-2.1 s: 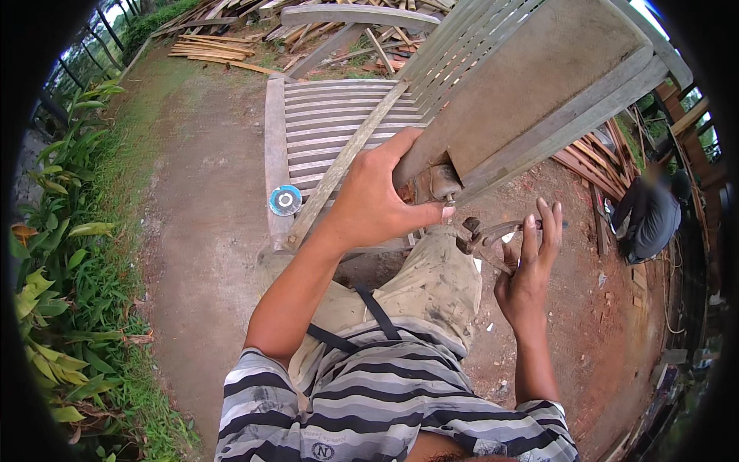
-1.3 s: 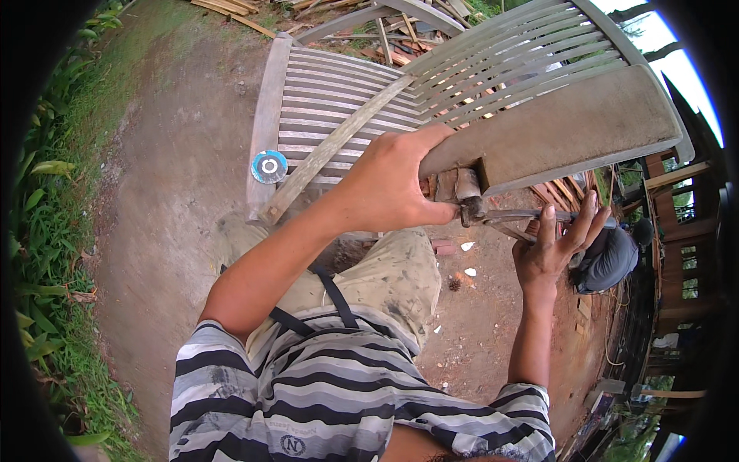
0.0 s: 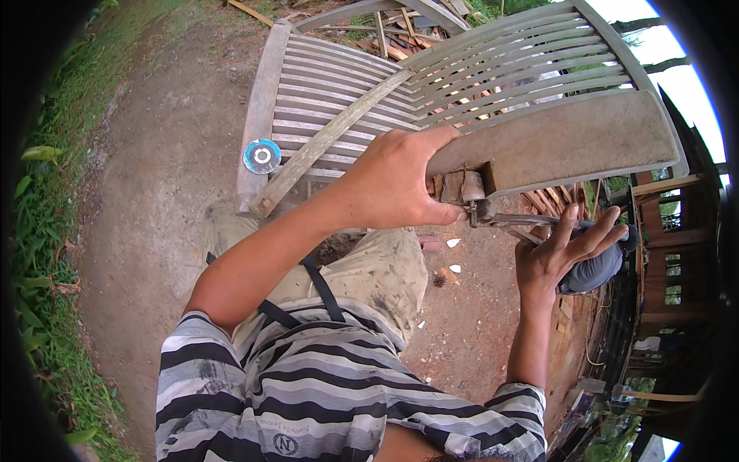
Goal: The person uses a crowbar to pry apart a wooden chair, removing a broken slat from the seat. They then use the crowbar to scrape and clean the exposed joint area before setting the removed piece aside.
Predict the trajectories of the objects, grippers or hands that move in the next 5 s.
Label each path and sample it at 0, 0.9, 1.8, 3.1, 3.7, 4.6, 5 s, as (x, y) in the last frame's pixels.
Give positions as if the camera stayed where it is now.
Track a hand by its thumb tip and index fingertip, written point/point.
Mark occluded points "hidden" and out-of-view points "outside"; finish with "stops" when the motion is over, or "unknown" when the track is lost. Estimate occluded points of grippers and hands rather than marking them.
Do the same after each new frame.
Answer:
metal pincers with dark handles: (515, 223) (525, 220) (470, 206) (478, 215) (454, 236) (484, 236) (492, 217)
notched wooden chair armrest: (552, 144) (555, 142) (477, 143) (493, 139) (510, 136) (524, 135) (538, 135)
left hand: (454, 215)/(450, 135) (450, 214)/(454, 145) (437, 200)/(448, 140) (434, 215)/(453, 145) stops
right hand: (553, 241)/(572, 199) (564, 215)/(558, 195) (491, 227)/(512, 201) (496, 226)/(526, 200) (474, 237)/(477, 215) (478, 253)/(501, 228) (524, 232)/(514, 194)

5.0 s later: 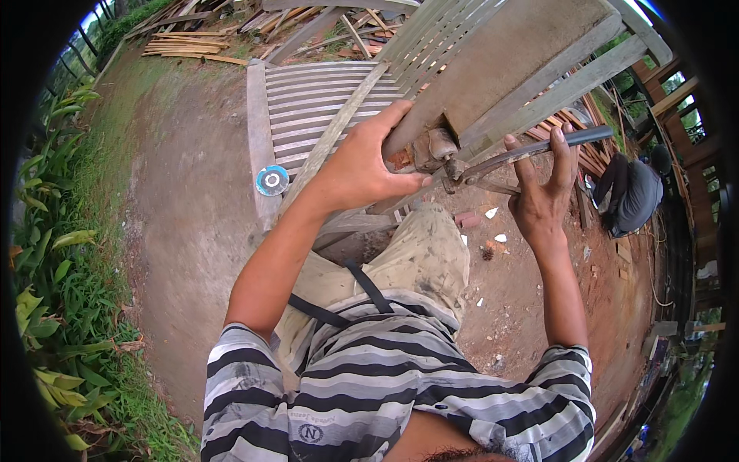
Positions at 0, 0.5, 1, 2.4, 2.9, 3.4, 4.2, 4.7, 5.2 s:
metal pincers with dark handles: (497, 170) (503, 158) (508, 159) (478, 175) (474, 173) (474, 208) (509, 175) (510, 161) (513, 160)
notched wooden chair armrest: (502, 72) (508, 67) (508, 69) (510, 67) (508, 55) (506, 56) (512, 63) stops
right hand: (536, 175)/(506, 138) (541, 149)/(528, 133) (550, 142)/(544, 118) (484, 182)/(509, 148) (476, 180)/(508, 166) (461, 212)/(451, 204) (522, 177)/(535, 153) (540, 151)/(512, 116) (542, 146)/(517, 120)

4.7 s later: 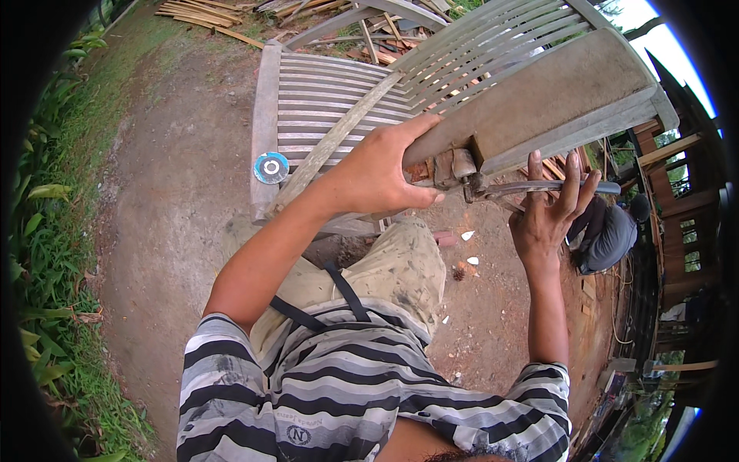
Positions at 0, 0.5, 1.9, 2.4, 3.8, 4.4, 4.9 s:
metal pincers with dark handles: (513, 193) (515, 192) (482, 198) (482, 200) (496, 233) (479, 253) (451, 181)
notched wooden chair armrest: (533, 110) (536, 110) (534, 111) (538, 109) (539, 109) (516, 110) (489, 107)
right hand: (539, 188)/(526, 153) (543, 184)/(530, 158) (477, 199)/(506, 178) (482, 201)/(516, 170) (480, 241)/(471, 223) (465, 291)/(451, 269) (502, 204)/(473, 194)

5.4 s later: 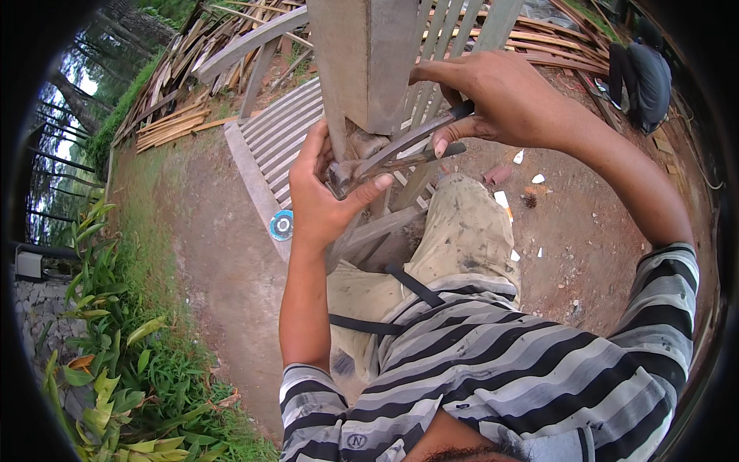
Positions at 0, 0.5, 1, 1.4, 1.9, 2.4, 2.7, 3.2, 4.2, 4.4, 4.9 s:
metal pincers with dark handles: (395, 155) (380, 154) (376, 150) (378, 151) (387, 144) (385, 149) (381, 148) (377, 146) (383, 142) (385, 142) (381, 146)
notched wooden chair armrest: (364, 64) (345, 60) (350, 50) (356, 55) (373, 57) (359, 57) (354, 58) (342, 61) (343, 65) (345, 64) (330, 63)
left hand: (398, 178)/(350, 112) (385, 173)/(341, 113) (384, 162)/(344, 111) (389, 166)/(345, 110) (405, 181)/(351, 111) (400, 175)/(347, 112) (396, 179)/(343, 113) (390, 177)/(334, 113) (392, 186)/(331, 111) (392, 182)/(334, 111) (386, 182)/(325, 115)
right hand: (440, 141)/(420, 77) (415, 156)/(441, 119) (419, 170)/(408, 87) (434, 114)/(416, 76) (456, 97)/(414, 64) (445, 103)/(448, 101) (440, 103)/(447, 99) (438, 100)/(425, 73) (435, 99)/(397, 71) (435, 97)/(397, 71) (441, 94)/(414, 69)

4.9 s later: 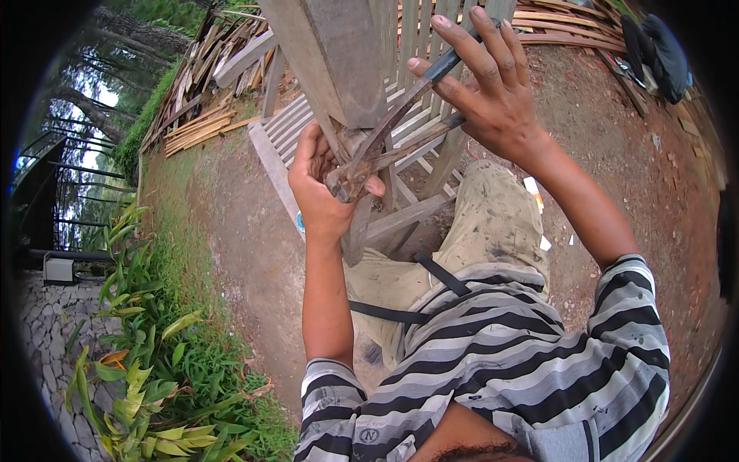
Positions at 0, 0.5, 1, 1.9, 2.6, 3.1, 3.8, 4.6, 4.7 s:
metal pincers with dark handles: (390, 139) (390, 138) (388, 150) (440, 112) (428, 112) (439, 98) (486, 138) (472, 92) (471, 90)
notched wooden chair armrest: (331, 64) (331, 60) (323, 63) (365, 65) (340, 68) (323, 72) (396, 19) (366, 18) (362, 16)
left hand: (397, 174)/(335, 112) (398, 175)/(334, 111) (393, 183)/(330, 113) (409, 178)/(354, 111) (392, 179)/(334, 111) (380, 187)/(319, 115) (425, 172)/(366, 103) (420, 167)/(351, 100) (420, 165)/(349, 100)
right hand: (446, 81)/(412, 59) (455, 84)/(442, 83) (453, 119)/(447, 118) (476, 74)/(438, 30) (454, 67)/(453, 61) (469, 65)/(471, 56) (488, 170)/(472, 143) (472, 56)/(446, 36) (472, 54)/(447, 34)

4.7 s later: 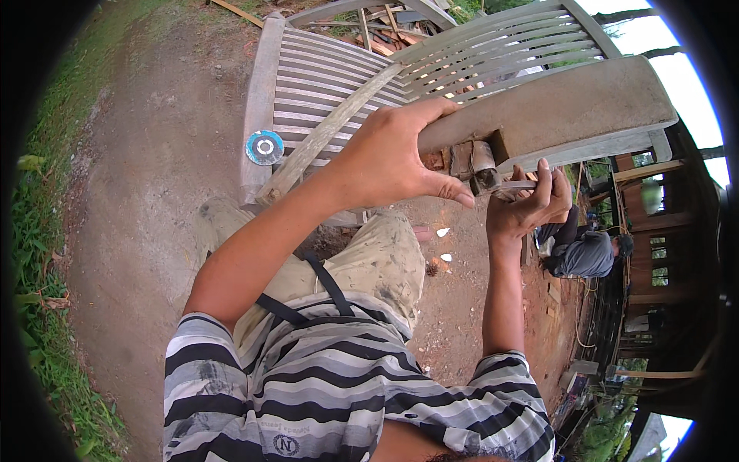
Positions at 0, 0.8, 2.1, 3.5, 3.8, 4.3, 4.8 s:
metal pincers with dark handles: (506, 186) (497, 191) (516, 213) (523, 184) (530, 185) (521, 188) (448, 265)
right hand: (519, 168)/(546, 160) (465, 187)/(500, 180) (494, 185)/(498, 188) (522, 160)/(547, 155) (539, 158)/(556, 160) (509, 177)/(524, 175) (437, 268)/(428, 272)

